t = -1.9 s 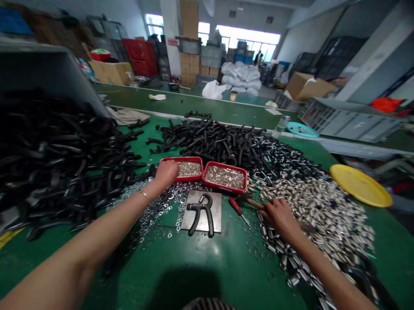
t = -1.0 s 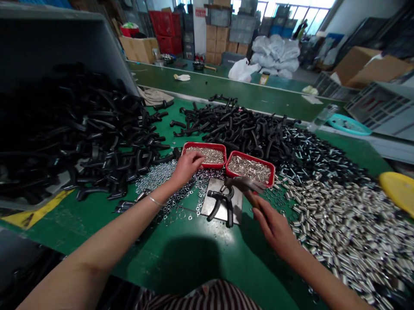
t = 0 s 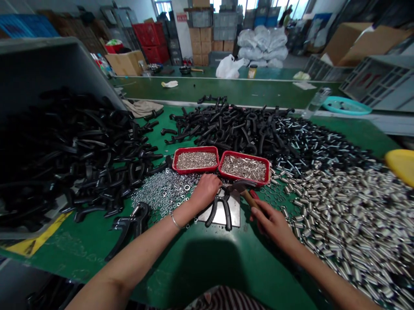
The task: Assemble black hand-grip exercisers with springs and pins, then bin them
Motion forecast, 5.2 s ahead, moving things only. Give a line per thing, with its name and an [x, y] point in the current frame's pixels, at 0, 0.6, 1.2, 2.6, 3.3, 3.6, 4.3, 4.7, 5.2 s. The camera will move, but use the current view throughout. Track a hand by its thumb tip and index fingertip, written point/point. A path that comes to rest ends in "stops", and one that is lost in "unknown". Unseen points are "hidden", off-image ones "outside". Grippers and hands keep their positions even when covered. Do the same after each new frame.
wooden-handled claw hammer: [253, 203] [242, 187] [235, 205] [233, 218] stops
black hand-grip exerciser: [221, 205] [221, 203] [219, 209] [138, 220] [105, 246] [70, 237] [72, 232] stops
stack of black hand-grip exercisers: [131, 227] [131, 227] [131, 227] [131, 227] [96, 256] [62, 248] [65, 241] stops
small silver spring sleeve: hidden hidden hidden hidden hidden hidden [257, 186] [228, 191] [229, 195]
left hand: [221, 185]/[221, 187] [219, 207]/[221, 204] [216, 210]/[209, 207] [163, 199]/[167, 198] [144, 252]/[144, 251] [96, 253]/[106, 251] [146, 204]/[151, 204] [151, 200]/[153, 200] [158, 193]/[160, 194]
right hand: [253, 208]/[250, 200] [248, 197]/[238, 179] [248, 212]/[233, 197] [292, 206]/[286, 203] [284, 191]/[287, 191] [284, 192]/[286, 190] [264, 189]/[261, 184] [231, 194]/[231, 190] [232, 196]/[232, 195]

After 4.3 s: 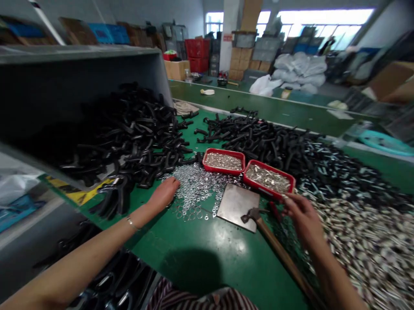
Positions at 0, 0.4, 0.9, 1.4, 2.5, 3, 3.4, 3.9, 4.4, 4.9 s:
small silver spring sleeve: [284, 197] [255, 195] [255, 198] [251, 200] [255, 200] [260, 189] [258, 191] [257, 194] [243, 195] [201, 175]
black plastic grip handle: hidden hidden hidden hidden hidden [216, 170] [227, 182] [242, 198] [233, 215] [202, 193]
left hand: [177, 188]/[179, 190] [181, 185]/[181, 187] [189, 182]/[189, 183] [253, 199]/[250, 198] [184, 160]/[187, 160] [215, 159]/[211, 155] unknown
right hand: [291, 201]/[287, 197] [258, 197]/[258, 195] [259, 200]/[257, 199] [258, 197]/[258, 202] [256, 200]/[256, 199] [258, 188]/[257, 190] unknown

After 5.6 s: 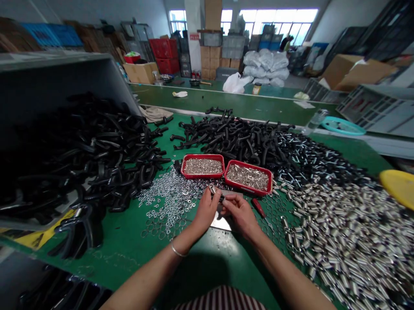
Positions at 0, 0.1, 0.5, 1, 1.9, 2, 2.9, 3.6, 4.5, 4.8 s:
small silver spring sleeve: [213, 190] [216, 190] [215, 193] [210, 194] [215, 192] [212, 191] [217, 193] [220, 198] [217, 201] [211, 199]
black plastic grip handle: [219, 205] [224, 207] [222, 214] [218, 216] [226, 217] [223, 215] [223, 207] [221, 215] [221, 216] [216, 215]
left hand: [219, 190]/[220, 192] [222, 191]/[223, 194] [224, 194]/[224, 198] [223, 196]/[220, 200] [228, 192]/[228, 193] [223, 191]/[222, 195] [224, 196]/[222, 201] [225, 202]/[226, 201] [221, 202]/[221, 203] [216, 200]/[215, 203]
right hand: [226, 201]/[226, 200] [226, 205]/[226, 201] [242, 216]/[238, 201] [291, 175]/[290, 171] [232, 202]/[232, 194] [232, 205]/[230, 199] [225, 212]/[228, 213] [230, 210]/[222, 231] [228, 209]/[221, 226] [221, 215]/[226, 216]

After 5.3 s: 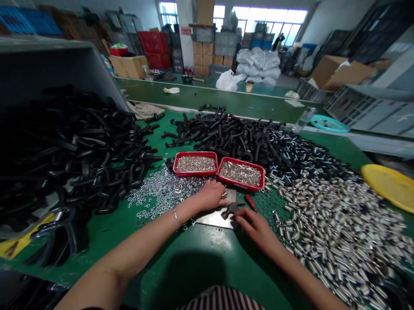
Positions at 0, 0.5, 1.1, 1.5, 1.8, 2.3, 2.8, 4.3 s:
wooden-handled claw hammer: [243, 222] [253, 230] [257, 228] [251, 224] [255, 223] [260, 204] [245, 199] [234, 210]
small silver spring sleeve: [224, 195] [224, 192] [224, 192] [224, 192] [224, 192] [224, 194] [226, 205] [233, 198]
black plastic grip handle: [206, 209] [210, 197] [210, 197] [209, 198] [212, 197] [215, 199] [216, 204] [226, 202]
left hand: [228, 199]/[223, 194] [228, 172]/[230, 173] [223, 175]/[223, 177] [212, 184]/[212, 187] [214, 186]/[214, 188] [222, 206]/[216, 185] [213, 200]/[207, 182] [157, 166]/[161, 166]
right hand: [238, 217]/[237, 219] [253, 235]/[249, 225] [251, 225]/[253, 233] [246, 220]/[249, 228] [252, 222]/[253, 227] [257, 209]/[254, 202] [242, 206]/[238, 195] [229, 198]/[227, 194]

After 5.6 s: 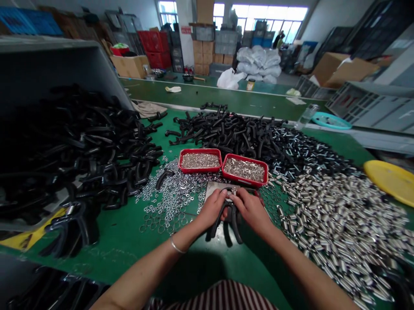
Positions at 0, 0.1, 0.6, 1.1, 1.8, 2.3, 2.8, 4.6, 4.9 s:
wooden-handled claw hammer: [262, 220] [262, 220] [262, 220] [262, 220] [262, 220] [262, 220] [262, 220] [261, 204] [266, 209]
black plastic grip handle: [235, 224] [236, 223] [233, 220] [229, 225] [222, 214] [222, 214] [222, 214] hidden [229, 214]
black hooked grip handle: [215, 220] [216, 221] [219, 207] [222, 205] [215, 202] [211, 203] [211, 203] hidden [227, 197]
left hand: [227, 190]/[227, 197] [229, 191]/[228, 198] [224, 200]/[225, 200] [227, 198]/[226, 199] [225, 187]/[219, 190] [234, 162]/[233, 164] [234, 161]/[233, 163] unknown
right hand: [232, 195]/[234, 200] [232, 195]/[234, 200] [231, 204]/[231, 209] [225, 204]/[227, 208] [241, 167]/[242, 166] [245, 163]/[245, 164] [246, 169]/[244, 169] [262, 215]/[261, 209] [268, 216]/[263, 218]

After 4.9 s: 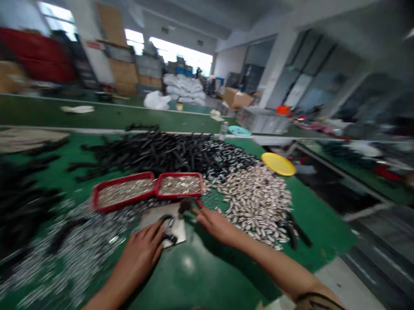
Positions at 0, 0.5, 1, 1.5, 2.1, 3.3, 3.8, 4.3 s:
wooden-handled claw hammer: [199, 215] [190, 218] [234, 201] [240, 211] stops
red-handled screwdriver: [200, 205] [200, 205] [200, 205] [198, 199] [176, 200] [191, 212] hidden hidden
black plastic grip handle: [167, 238] [167, 236] [155, 246] [157, 240] [155, 239] [158, 234] [156, 236] [154, 237]
black hooked grip handle: [163, 220] [160, 223] [172, 234] [173, 225] [172, 230] [175, 227] [173, 228] [172, 230]
left hand: [164, 242]/[172, 230] [156, 243]/[162, 227] [147, 233]/[147, 217] [158, 228]/[155, 216] [157, 231]/[156, 217] [146, 220]/[150, 209] unknown
right hand: [198, 221]/[198, 225] [186, 222]/[191, 226] [224, 195]/[225, 196] [193, 204]/[197, 200] [165, 202]/[169, 202] [183, 201]/[187, 201] [138, 190]/[143, 192] [139, 188]/[141, 189]

